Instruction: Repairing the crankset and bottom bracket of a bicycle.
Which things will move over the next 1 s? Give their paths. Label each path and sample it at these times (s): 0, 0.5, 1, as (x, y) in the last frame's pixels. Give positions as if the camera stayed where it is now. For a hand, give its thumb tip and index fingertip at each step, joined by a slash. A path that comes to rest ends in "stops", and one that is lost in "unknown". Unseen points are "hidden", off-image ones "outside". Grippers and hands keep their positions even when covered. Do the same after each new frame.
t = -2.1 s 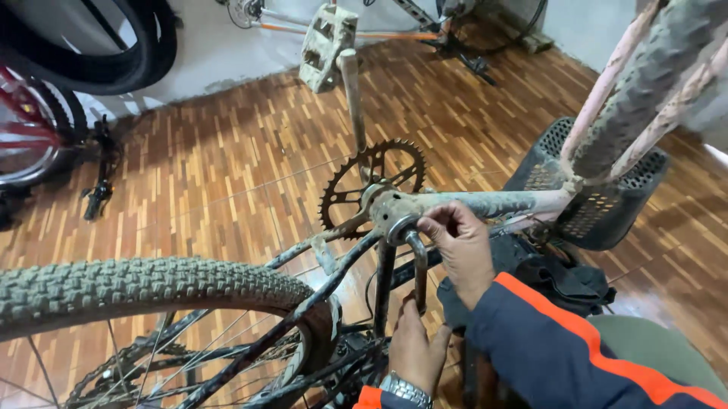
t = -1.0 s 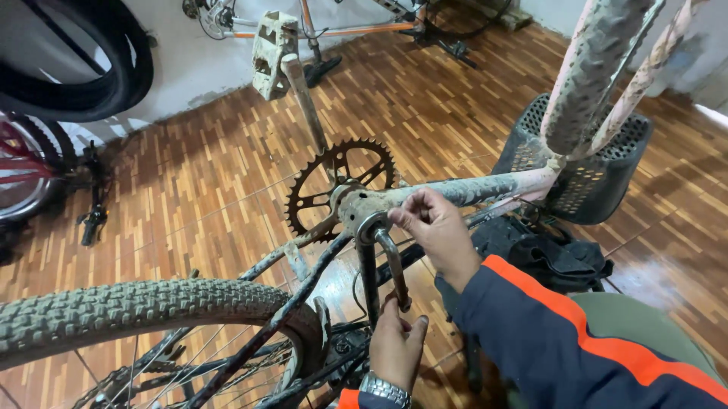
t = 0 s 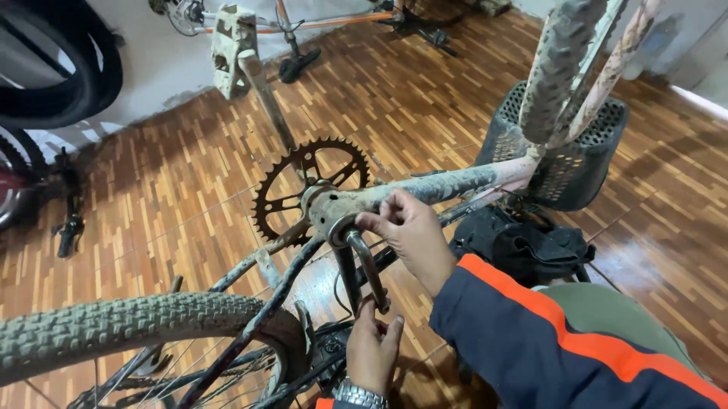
right hand: (361, 221)/(387, 225) (362, 257)/(371, 254) (371, 239)/(386, 241)

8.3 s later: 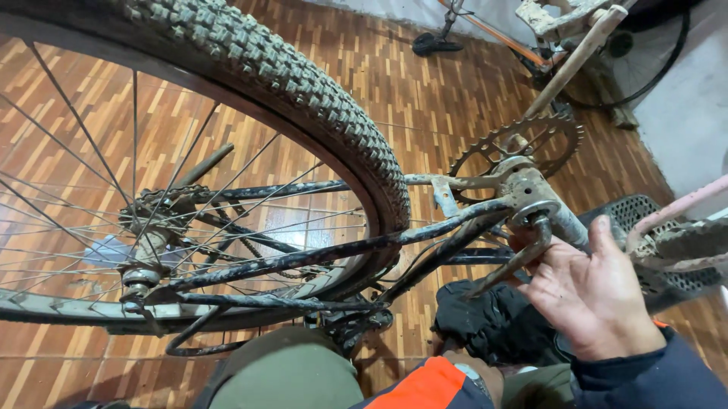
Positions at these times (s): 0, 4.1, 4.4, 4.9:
one-piece crank with chainring and pedal: (541, 225) (515, 211) stops
thin metal washer: hidden (653, 264) (460, 302) (458, 292)
right hand: (607, 211)/(528, 216) (650, 280)/(631, 265) (467, 295)/(458, 292) (466, 286)/(453, 282)

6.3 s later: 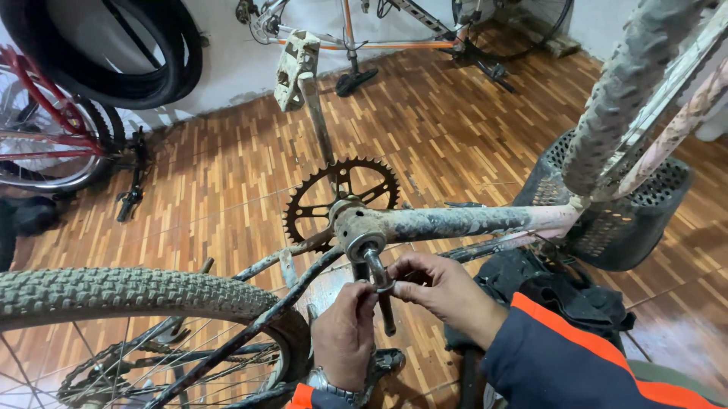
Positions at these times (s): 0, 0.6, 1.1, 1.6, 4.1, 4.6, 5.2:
thin metal washer: (383, 289) (380, 264) (373, 253) (370, 252) hidden hidden (375, 250)
silver locknut: hidden hidden hidden hidden outside (619, 391) (609, 257)
left hand: (370, 299)/(369, 287) (374, 277)/(369, 268) (367, 271)/(362, 259) (361, 269)/(356, 264) unknown
right hand: (397, 292)/(388, 278) (397, 268)/(390, 260) (391, 260)/(390, 253) (388, 261)/(386, 250) outside outside (615, 268)/(603, 263)

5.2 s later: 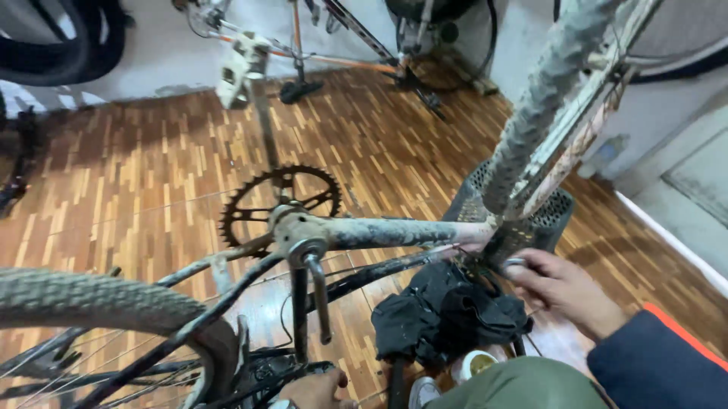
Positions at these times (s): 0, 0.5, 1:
silver locknut: (512, 265) (336, 351) (325, 336)
left hand: (349, 404)/(337, 385) (321, 384)/(309, 345) (314, 349)/(312, 325)
right hand: (516, 274)/(507, 270) (341, 357)/(335, 345) (337, 347)/(324, 328)

